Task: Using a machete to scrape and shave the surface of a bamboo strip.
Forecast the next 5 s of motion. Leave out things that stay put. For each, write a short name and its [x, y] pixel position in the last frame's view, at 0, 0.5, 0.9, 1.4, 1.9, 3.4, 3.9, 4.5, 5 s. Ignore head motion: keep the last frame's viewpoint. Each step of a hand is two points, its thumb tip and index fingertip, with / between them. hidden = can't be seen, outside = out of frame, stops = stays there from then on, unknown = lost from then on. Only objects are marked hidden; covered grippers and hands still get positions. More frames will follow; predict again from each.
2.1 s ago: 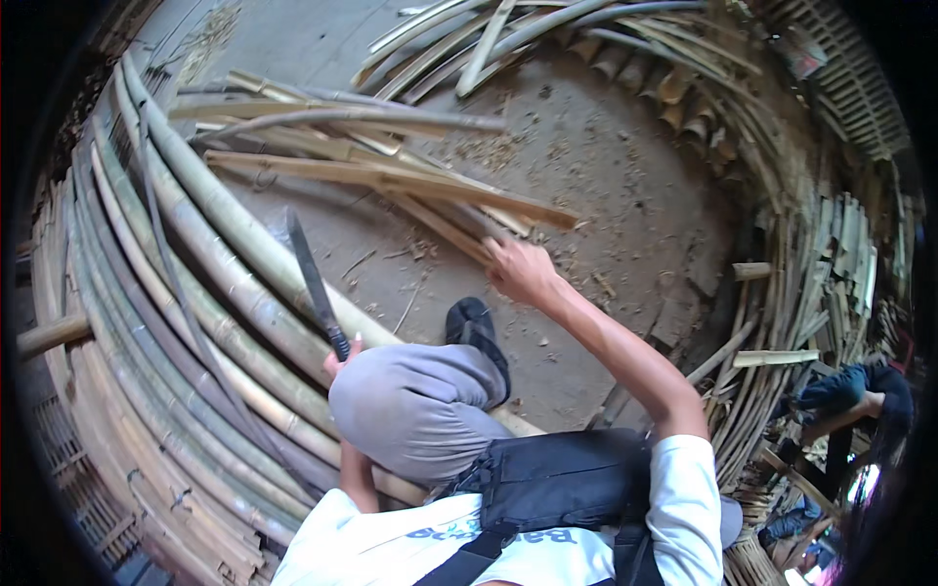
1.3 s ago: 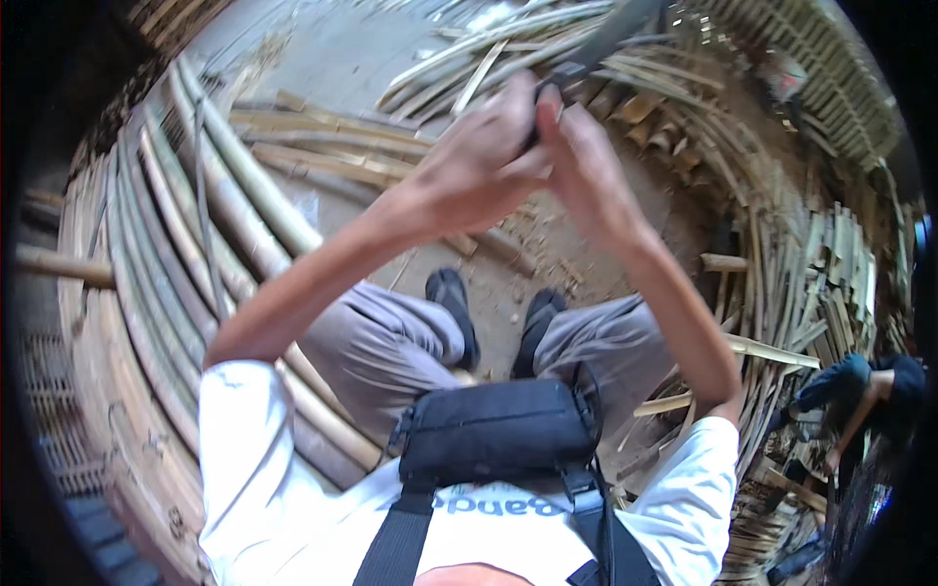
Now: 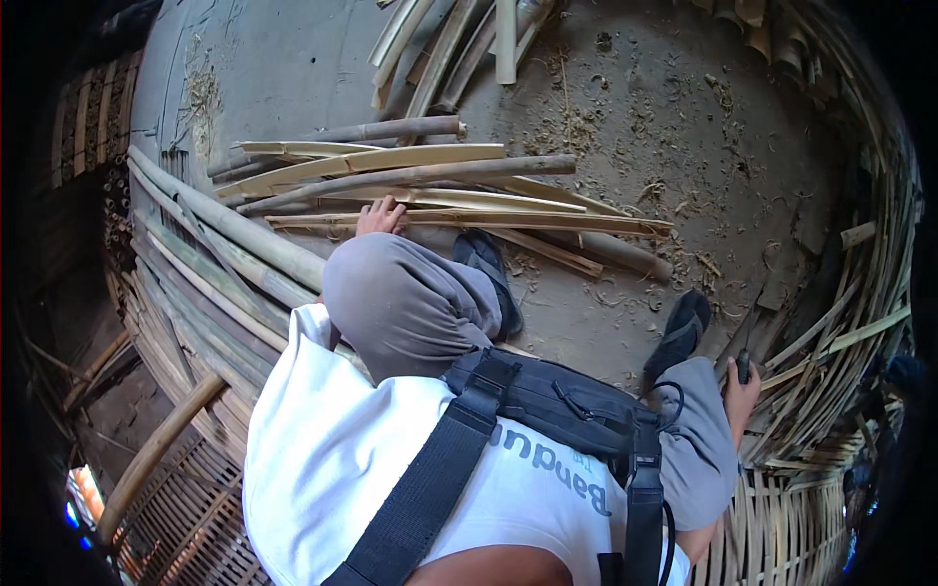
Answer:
machete with black handle: [749, 334] [809, 341] [648, 271] [580, 279] [561, 219] [506, 305] [560, 264] [558, 250] [487, 298]
long split bamboo strip: [472, 220] [240, 368] [321, 410] [371, 484] [393, 344] [457, 363] [468, 351] [464, 349] [495, 343]
left hand: [398, 228]/[401, 207] [364, 199]/[349, 175] [401, 236]/[406, 201] [401, 303]/[376, 266] [285, 344]/[285, 347] [428, 399]/[427, 386] [442, 378]/[440, 346] stops
right hand: [733, 360]/[737, 367] [774, 369]/[779, 369] [641, 370]/[658, 359] [578, 342]/[594, 342] [583, 286]/[602, 292] [575, 364]/[585, 351] [612, 346]/[617, 329] [604, 331]/[612, 320] [572, 339]/[576, 326]

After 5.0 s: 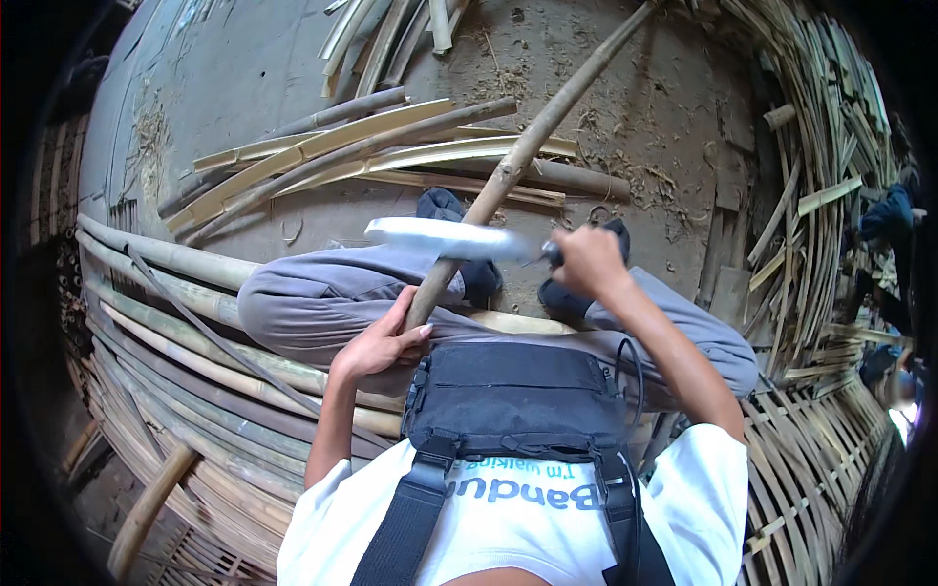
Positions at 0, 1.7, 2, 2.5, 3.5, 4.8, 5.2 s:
machete with black handle: [466, 240] [617, 119] [626, 116] [586, 137] [601, 152] [542, 174] [490, 233]
long split bamboo strip: [506, 176] [428, 207] [196, 194] [203, 146] [284, 134] [524, 171] [524, 175]
left hand: [432, 329]/[432, 300] [333, 295]/[441, 219] [162, 323]/[190, 100] [163, 195]/[215, 159] [223, 211]/[232, 188] [457, 326]/[453, 297] [466, 313]/[442, 265]
right hand: [565, 259]/[564, 246] [619, 210]/[627, 221] [618, 212]/[631, 231] [596, 227]/[612, 241] [592, 240]/[604, 252] [595, 244]/[594, 235] [592, 260]/[590, 247]

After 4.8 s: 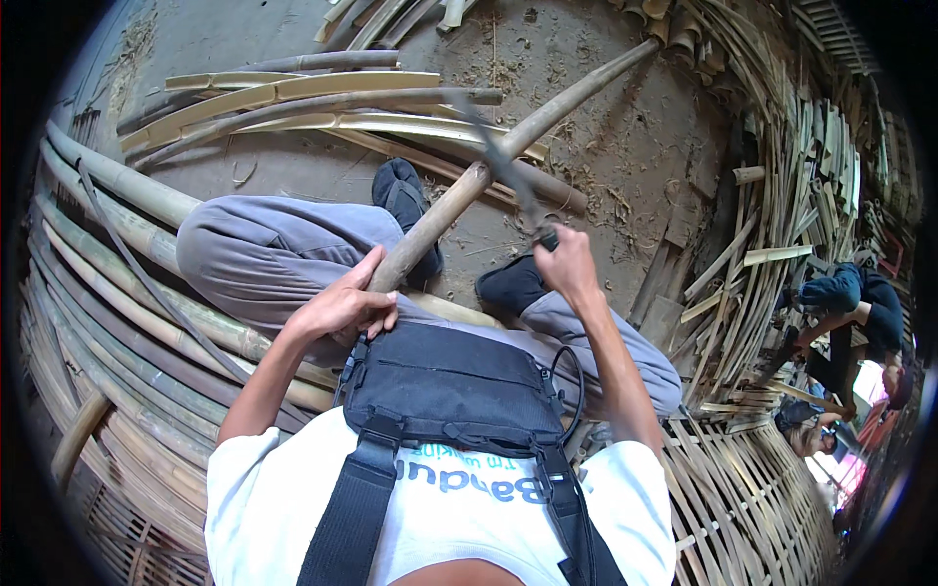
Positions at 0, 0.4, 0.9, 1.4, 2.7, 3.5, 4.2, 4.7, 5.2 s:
machete with black handle: [507, 168] [443, 216] [476, 171] [415, 217] [497, 163] [572, 152] [486, 195] [480, 183] [567, 140]
long split bamboo strip: [495, 161] [492, 165] [498, 159] [509, 147] [520, 151] [517, 158] [512, 160] [521, 160] [528, 158]
left hand: [397, 304]/[397, 273] [406, 292]/[389, 239] [414, 286]/[398, 236] [423, 282]/[416, 245] [439, 288]/[426, 240] [439, 292]/[433, 241] [444, 291]/[430, 236] stops
right hand: [544, 247]/[544, 237] [539, 261]/[539, 249] [532, 251]/[535, 240] [515, 261]/[520, 248] [564, 240]/[566, 230] [584, 233]/[587, 232] [560, 245]/[561, 236] [557, 235]/[557, 228] [582, 220]/[584, 218]

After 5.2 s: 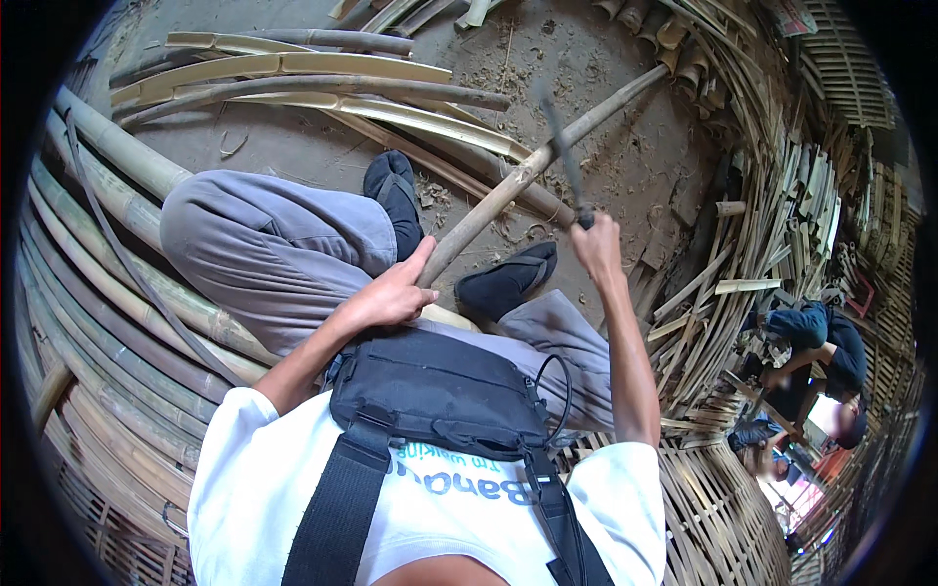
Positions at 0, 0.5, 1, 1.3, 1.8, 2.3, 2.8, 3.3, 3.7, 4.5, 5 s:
machete with black handle: [564, 155] [516, 164] [481, 205] [506, 175] [522, 168] [458, 205] [580, 148] [487, 154] [507, 158] [501, 168] [550, 166]
long split bamboo strip: [528, 170] [518, 169] [519, 170] [507, 163] [506, 163] [505, 158] [518, 152] [471, 146] [437, 144] [452, 172] [455, 174]
left hand: [433, 297]/[424, 240] [427, 282]/[422, 234] [422, 281]/[418, 236] [406, 291]/[413, 241] [391, 289]/[407, 247] [382, 285]/[398, 248] [357, 285]/[379, 258] [306, 320]/[305, 251] [231, 356]/[233, 295] [390, 241]/[387, 202] [393, 247]/[385, 237]
right hand: [568, 235]/[569, 233] [548, 250]/[551, 244] [567, 250]/[572, 242] [559, 249]/[562, 244] [541, 256]/[541, 249] [527, 267]/[529, 256] [556, 217]/[556, 215] [532, 227]/[533, 217] [540, 233]/[540, 229] [523, 243]/[526, 239] [533, 219]/[536, 219]

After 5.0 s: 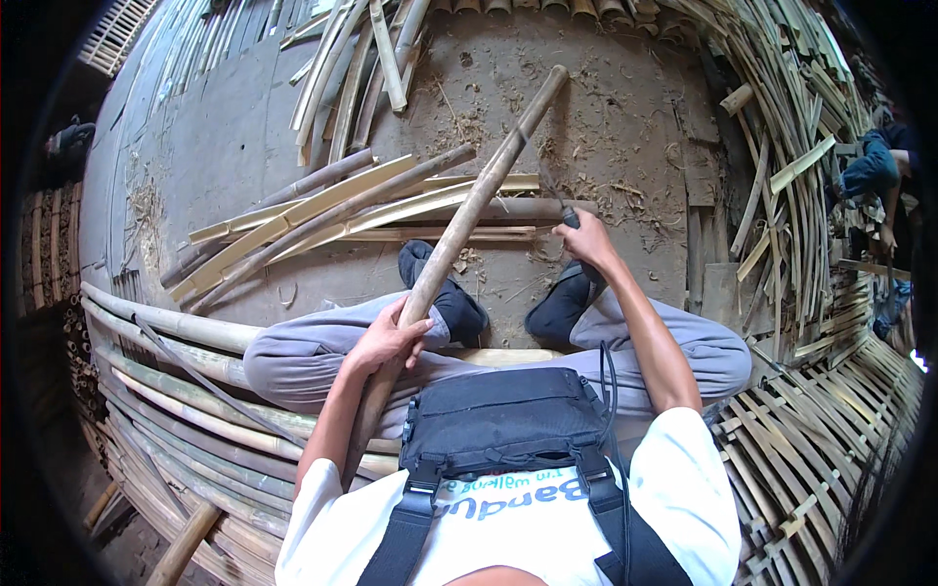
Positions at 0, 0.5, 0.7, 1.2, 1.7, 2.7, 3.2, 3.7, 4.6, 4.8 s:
machete with black handle: [545, 176] [539, 156] [508, 177] [518, 162] [503, 171] [505, 183] [537, 164] [510, 182] [533, 167] [490, 205]
long split bamboo strip: [454, 237] [458, 231] [455, 229] [460, 230] [454, 236] [465, 245] [473, 246] [469, 245] [482, 246] [477, 250]
left hand: [433, 320]/[427, 315] [433, 322]/[423, 321] [432, 326]/[420, 321] [434, 327]/[420, 321] [429, 332]/[413, 330] [442, 337]/[437, 314] [442, 336]/[441, 316] [439, 336]/[432, 314] [438, 340]/[428, 304] [439, 339]/[429, 302]
right hand: [558, 232]/[564, 229] [540, 205]/[547, 226] [522, 233]/[538, 247] [523, 230]/[532, 243] [529, 236]/[542, 248] [544, 236]/[555, 245] [549, 235]/[558, 244] [552, 237]/[566, 246] [560, 228]/[573, 236] [552, 241]/[562, 245]

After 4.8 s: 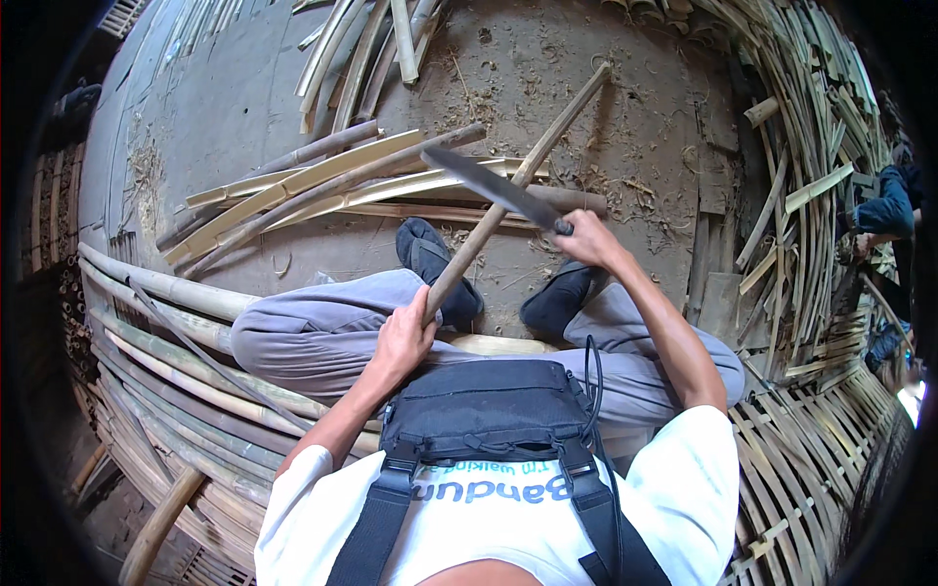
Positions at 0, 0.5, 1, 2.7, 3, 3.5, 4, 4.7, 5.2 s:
machete with black handle: [498, 189] [500, 189] [522, 160] [525, 158] [527, 151] [529, 198] [496, 214] [583, 171] [582, 166]
long split bamboo strip: [481, 234] [484, 226] [490, 223] [497, 219] [492, 213] [468, 233] [459, 240] [486, 220] [485, 212]
left hand: [433, 322]/[426, 284] [431, 324]/[423, 284] [431, 322]/[426, 283] [431, 318]/[429, 283] [426, 316]/[423, 288] [364, 374]/[362, 349] [367, 369]/[360, 349] [353, 377]/[348, 349] [357, 372]/[352, 347]
right hand: [559, 232]/[568, 237] [557, 230]/[567, 234] [562, 216]/[572, 222] [556, 225]/[561, 228] [553, 218]/[561, 216] [588, 238]/[592, 226] [543, 269]/[551, 264] [616, 217]/[620, 222] [618, 215]/[623, 217]

